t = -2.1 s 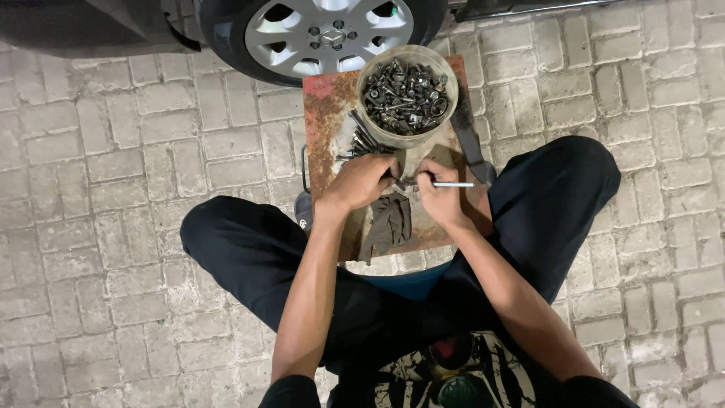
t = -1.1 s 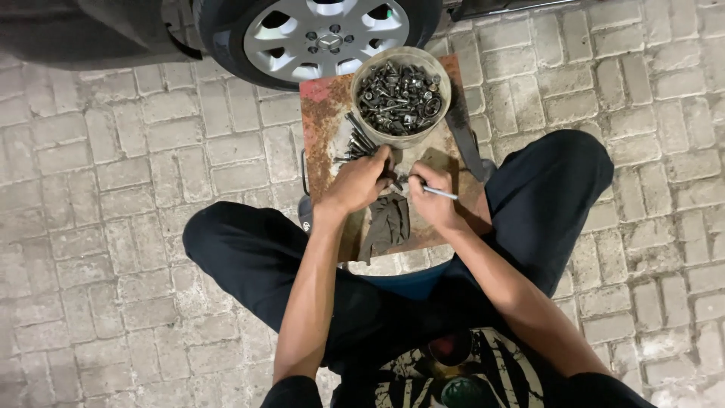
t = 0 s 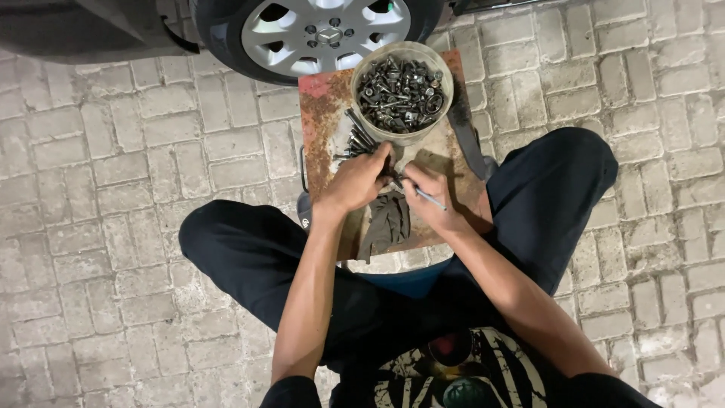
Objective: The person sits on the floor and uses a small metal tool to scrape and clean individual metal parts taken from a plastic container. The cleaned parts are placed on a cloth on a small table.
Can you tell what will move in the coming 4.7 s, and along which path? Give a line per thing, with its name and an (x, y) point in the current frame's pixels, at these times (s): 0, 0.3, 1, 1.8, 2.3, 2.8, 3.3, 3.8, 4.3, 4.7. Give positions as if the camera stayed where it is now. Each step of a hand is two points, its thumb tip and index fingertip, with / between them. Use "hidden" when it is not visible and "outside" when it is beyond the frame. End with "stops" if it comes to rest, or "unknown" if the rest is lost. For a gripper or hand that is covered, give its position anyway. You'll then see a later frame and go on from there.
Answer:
thin metal scraping tool: (420, 194) (429, 192) (426, 190) (434, 183) (433, 179) (429, 179) (429, 179) (430, 178) (434, 179) (416, 182)
right hand: (409, 173)/(410, 189) (411, 175)/(410, 188) (410, 173)/(411, 187) (414, 171)/(412, 183) (416, 166)/(415, 179) (415, 166)/(414, 178) (414, 165)/(414, 177) (415, 165)/(413, 178) (416, 164)/(415, 178) (405, 158)/(417, 182)

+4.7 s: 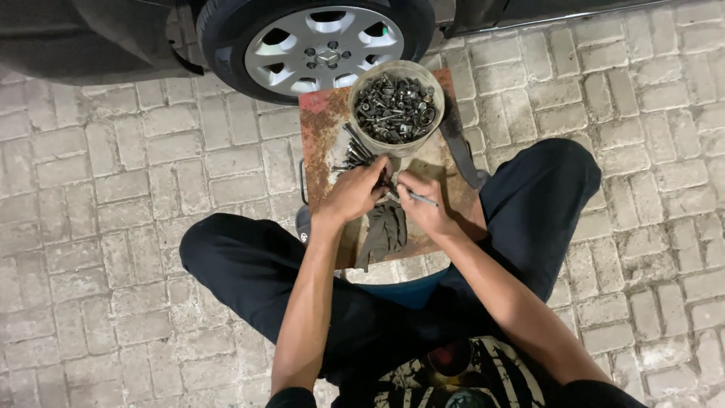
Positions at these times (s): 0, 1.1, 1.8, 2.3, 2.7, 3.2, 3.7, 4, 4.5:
thin metal scraping tool: (411, 195) (415, 193) (413, 191) (425, 191) (422, 192) (426, 189) (421, 189) (420, 189) (414, 189)

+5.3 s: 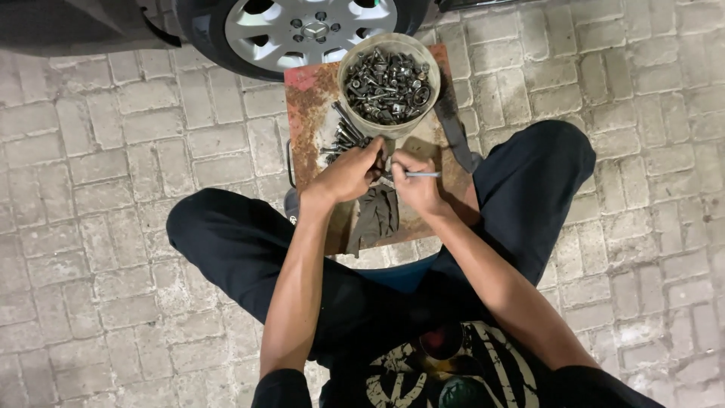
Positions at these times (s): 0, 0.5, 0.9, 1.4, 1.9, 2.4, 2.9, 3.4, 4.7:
right hand: (402, 162)/(403, 171) (395, 162)/(396, 176) (398, 159)/(402, 173) (401, 157)/(400, 170) (399, 155)/(401, 172) (391, 161)/(390, 163) (401, 155)/(398, 169) stops

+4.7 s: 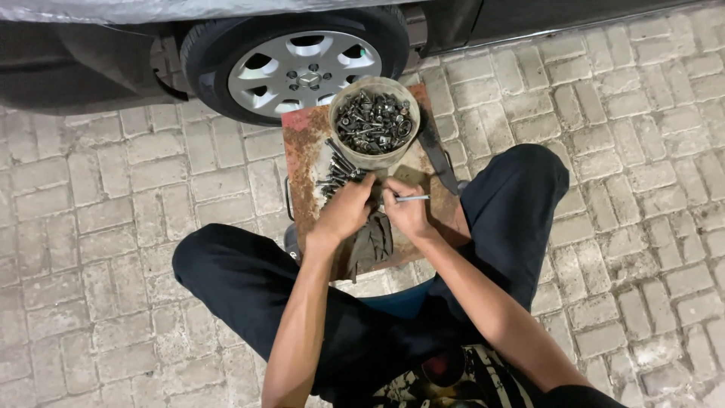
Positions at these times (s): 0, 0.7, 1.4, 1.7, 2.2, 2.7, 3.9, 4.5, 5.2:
left hand: (369, 206)/(374, 175) (362, 199)/(368, 191) (363, 200)/(365, 193) (365, 199)/(366, 182) (369, 200)/(364, 174) stops
right hand: (389, 186)/(390, 200) (384, 188)/(384, 197) (381, 186)/(375, 193) (377, 186)/(380, 199) stops

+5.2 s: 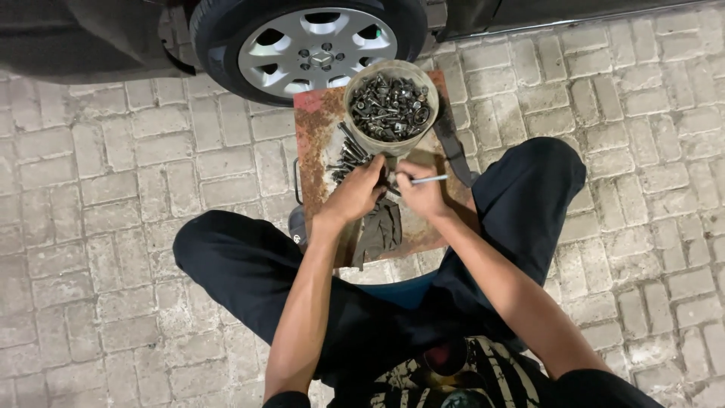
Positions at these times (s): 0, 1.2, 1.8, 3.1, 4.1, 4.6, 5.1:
thin metal scraping tool: (416, 181) (410, 183) (408, 184) (419, 180) (445, 165) (435, 186) (431, 188)
left hand: (386, 188)/(384, 156) (385, 185)/(384, 153) (386, 186)/(385, 153) (385, 187)/(382, 156) (390, 186)/(388, 172) (385, 187)/(385, 174) (385, 188)/(384, 185)
right hand: (399, 173)/(398, 185) (399, 172)/(402, 186) (399, 170)/(404, 186) (399, 172)/(399, 185) (423, 158)/(413, 163) (417, 180)/(410, 185) (420, 180)/(415, 196)

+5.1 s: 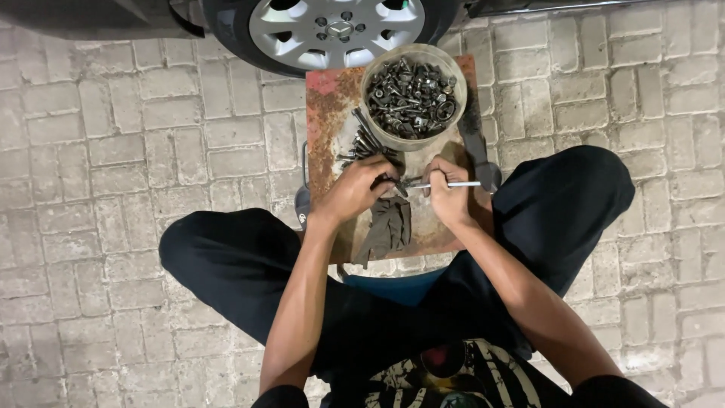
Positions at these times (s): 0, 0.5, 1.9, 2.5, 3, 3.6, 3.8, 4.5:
thin metal scraping tool: (444, 185) (441, 191) (433, 196) (447, 187) (442, 190) (442, 192) (436, 193) (434, 190)

